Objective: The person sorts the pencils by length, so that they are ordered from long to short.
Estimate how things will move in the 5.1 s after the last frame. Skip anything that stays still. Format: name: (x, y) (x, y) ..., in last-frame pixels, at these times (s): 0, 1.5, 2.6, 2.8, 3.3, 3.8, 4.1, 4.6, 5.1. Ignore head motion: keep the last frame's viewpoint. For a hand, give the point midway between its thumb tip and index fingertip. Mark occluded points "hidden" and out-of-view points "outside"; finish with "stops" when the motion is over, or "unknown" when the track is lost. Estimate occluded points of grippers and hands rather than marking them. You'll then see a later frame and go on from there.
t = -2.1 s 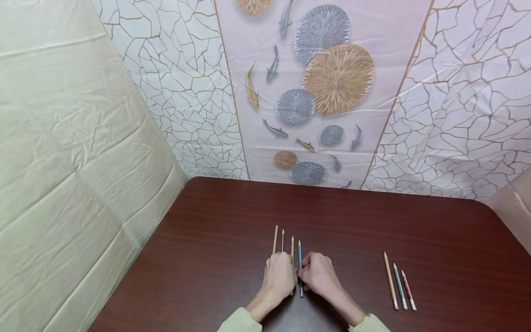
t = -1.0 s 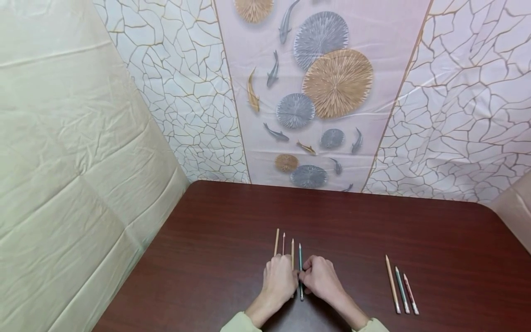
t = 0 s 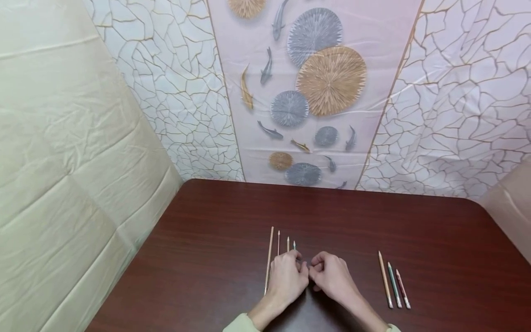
left hand: (308, 259) (354, 271) (378, 276) (382, 277) (390, 280) (392, 281) (391, 280) (388, 281) (387, 283)
right hand: (314, 266) (366, 272) (398, 273) (401, 275) (403, 280) (404, 284) (404, 283) (399, 283) (397, 284)

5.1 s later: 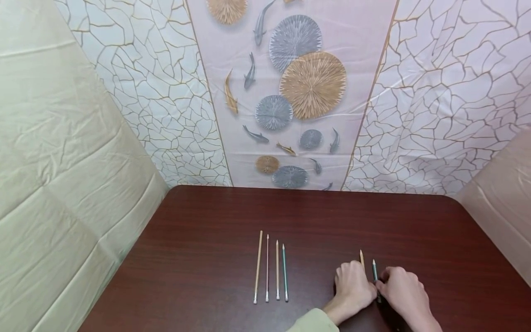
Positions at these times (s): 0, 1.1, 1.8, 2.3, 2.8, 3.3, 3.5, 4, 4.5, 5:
short tan wooden pencil: (365, 276) (348, 270) (325, 270) (312, 269) (302, 269) (296, 271) stops
short teal pencil: (377, 280) (365, 277) (347, 275) (341, 275) (333, 276) (328, 276) (325, 276) (317, 277) (308, 275) (305, 276)
left hand: (373, 281) (354, 274) (330, 275) (317, 276) (307, 276) (303, 276) stops
right hand: (382, 281) (369, 275) (353, 275) (346, 275) (338, 275) (334, 276) (332, 276) (322, 275) (313, 274) (310, 274)

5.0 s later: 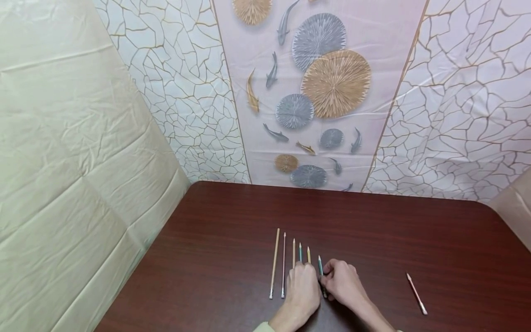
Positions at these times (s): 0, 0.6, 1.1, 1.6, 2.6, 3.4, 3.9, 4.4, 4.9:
short red pencil: (417, 293) (417, 293) (417, 293) (417, 293) (416, 293) (415, 291) (400, 292) (380, 288) (366, 284)
left hand: (317, 277) (317, 276) (317, 274) (310, 261) (300, 268) (295, 268) stops
right hand: (327, 275) (326, 274) (325, 274) (353, 269) (420, 281) (414, 283) (401, 283) (383, 279) (370, 277)

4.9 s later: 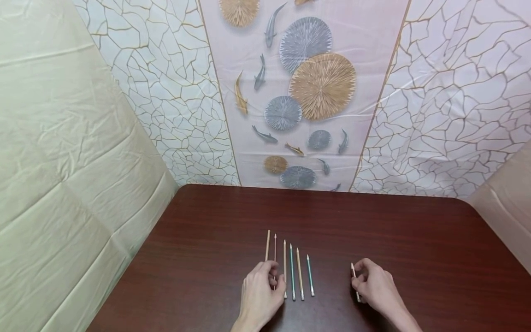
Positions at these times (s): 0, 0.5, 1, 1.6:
short red pencil: (355, 281) (343, 281) (330, 280) (323, 278)
right hand: (359, 275) (347, 274) (333, 272) (327, 270)

